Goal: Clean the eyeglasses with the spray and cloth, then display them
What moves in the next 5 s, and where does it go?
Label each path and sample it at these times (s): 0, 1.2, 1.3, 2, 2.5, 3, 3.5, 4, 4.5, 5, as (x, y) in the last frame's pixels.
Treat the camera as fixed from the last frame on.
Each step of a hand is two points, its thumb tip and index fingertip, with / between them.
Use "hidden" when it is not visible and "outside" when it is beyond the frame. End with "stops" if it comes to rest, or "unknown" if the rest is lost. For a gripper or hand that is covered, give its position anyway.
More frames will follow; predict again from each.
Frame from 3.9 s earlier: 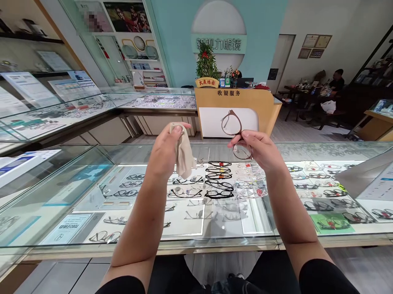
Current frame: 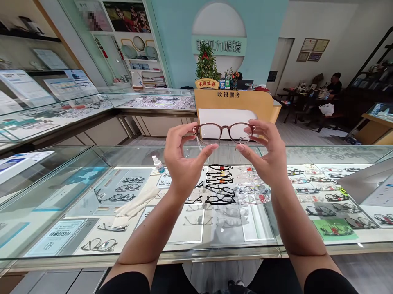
left hand: (220, 146)/(199, 126) (214, 139)/(198, 123) (214, 140)/(198, 123) (213, 140)/(196, 123) (216, 142)/(192, 125) (216, 142)/(193, 122) (217, 142)/(194, 121) (216, 141)/(192, 124) (217, 146)/(189, 125) (217, 151)/(189, 125)
right hand: (236, 146)/(246, 124) (236, 142)/(246, 124) (236, 142)/(246, 124) (236, 142)/(245, 124) (235, 142)/(240, 125) (237, 143)/(246, 123) (237, 143)/(245, 123) (233, 143)/(240, 123) (250, 134)/(246, 127) (251, 135)/(248, 131)

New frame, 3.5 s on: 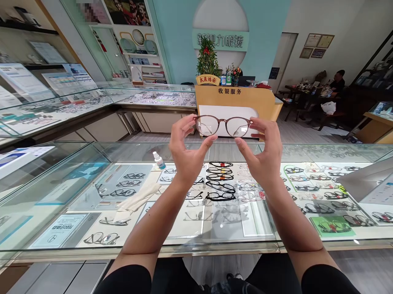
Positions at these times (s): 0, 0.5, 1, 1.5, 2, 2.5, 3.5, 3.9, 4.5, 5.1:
brown round-frame eyeglasses: (222, 126) (221, 127) (222, 128) (222, 130) (223, 130) (223, 131) (224, 133) (228, 134) (227, 131) (233, 146)
left hand: (218, 138)/(195, 117) (217, 137)/(193, 119) (218, 142)/(190, 120) (218, 147)/(190, 120) (218, 147)/(190, 120) (217, 148)/(190, 121) (217, 147)/(193, 121) (221, 150)/(198, 122) (220, 146)/(199, 118) (227, 152)/(221, 122)
right hand: (239, 139)/(247, 119) (235, 139)/(242, 119) (252, 130)/(247, 123) (253, 131)/(250, 127) (253, 132)/(251, 128) (253, 132)/(251, 129) (255, 131)/(250, 130) (257, 132)/(252, 127) (253, 132)/(248, 127) (234, 142)/(231, 148)

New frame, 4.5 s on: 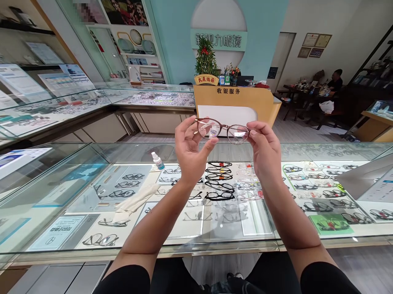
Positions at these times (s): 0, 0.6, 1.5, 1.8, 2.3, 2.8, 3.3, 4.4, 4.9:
brown round-frame eyeglasses: (223, 131) (229, 145) hidden hidden (189, 188) (187, 181) stops
thin wire-frame eyeglasses: hidden hidden hidden hidden hidden (191, 164) (193, 162) (223, 166) (224, 168)
left hand: (218, 145)/(196, 118) (225, 151)/(219, 122) (217, 183)/(214, 182) (204, 169)/(203, 171) (189, 172)/(190, 171) (188, 171)/(188, 170) (192, 167)/(190, 166) (224, 171)/(220, 172) (225, 171)/(221, 171)
right hand: (251, 131)/(246, 127) (232, 142)/(229, 148) (215, 188)/(210, 180) (223, 179)/(228, 186) (227, 170)/(242, 180) (225, 172)/(240, 182) (226, 170)/(241, 180) (224, 172)/(225, 173) (225, 172)/(227, 174)

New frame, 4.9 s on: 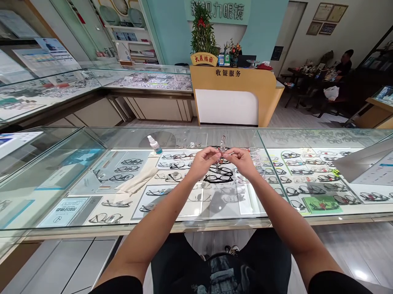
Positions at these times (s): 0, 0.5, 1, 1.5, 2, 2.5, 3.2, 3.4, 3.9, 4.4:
thin wire-frame eyeglasses: (222, 151) (221, 148) (222, 150) (222, 148) (210, 143) (214, 145) (226, 150) (227, 148) (228, 149) (232, 148)
left hand: (222, 154)/(219, 155) (220, 152)/(217, 154) (224, 156)/(220, 157) (223, 155)/(220, 156) (213, 146)/(209, 149) (217, 149)/(214, 152) (184, 138)/(187, 140) (150, 139)/(155, 140) (142, 140)/(150, 141) unknown
right hand: (223, 154)/(225, 157) (237, 143)/(237, 146) (225, 151)/(235, 143) (232, 152)/(234, 138) (235, 155)/(232, 143) (227, 156)/(224, 148) (221, 158)/(217, 153) (223, 157)/(218, 153) (224, 156)/(220, 153) (230, 151)/(224, 151)

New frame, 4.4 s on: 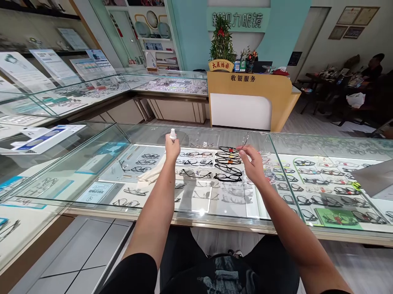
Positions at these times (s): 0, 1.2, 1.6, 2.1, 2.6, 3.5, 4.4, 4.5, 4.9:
beige cleaning cloth: (152, 172) (152, 172) (152, 172) (152, 172) (152, 172) (156, 173) (182, 170) (198, 170) (238, 144)
small spray bottle: hidden (216, 152) (216, 152) (222, 156) (177, 139) stops
thin wire-frame eyeglasses: (243, 148) (232, 152) (235, 151) (242, 149) (240, 149) (240, 150) (239, 149) (237, 146) (252, 119)
right hand: (240, 151)/(235, 151) (229, 158)/(225, 165) (234, 154)/(229, 161) (240, 149)/(236, 155) (240, 149)/(236, 154) (240, 151)/(236, 155) (240, 150)/(235, 155) (239, 149)/(235, 153) (253, 119)/(246, 126)

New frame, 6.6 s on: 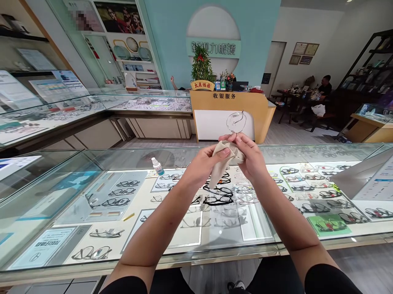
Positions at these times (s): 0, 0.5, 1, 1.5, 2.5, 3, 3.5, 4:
beige cleaning cloth: (223, 159) (222, 164) (225, 163) (226, 163) (226, 165) (226, 162) (210, 153) (212, 150)
thin wire-frame eyeglasses: (235, 133) (229, 136) (227, 137) (228, 139) (227, 139) (233, 134) (218, 140) (218, 146)
left hand: (233, 148)/(231, 153) (230, 143)/(231, 155) (233, 147)/(229, 147) (225, 144)/(225, 152) (234, 148)/(227, 153) (224, 142)/(225, 155) (213, 134)/(214, 149) (225, 152)/(220, 147)
right hand: (235, 136)/(231, 142) (230, 140)/(224, 146) (227, 141)/(219, 143) (226, 143)/(215, 145) (227, 142)/(216, 144) (234, 137)/(230, 143) (221, 149)/(217, 157) (222, 151)/(221, 159)

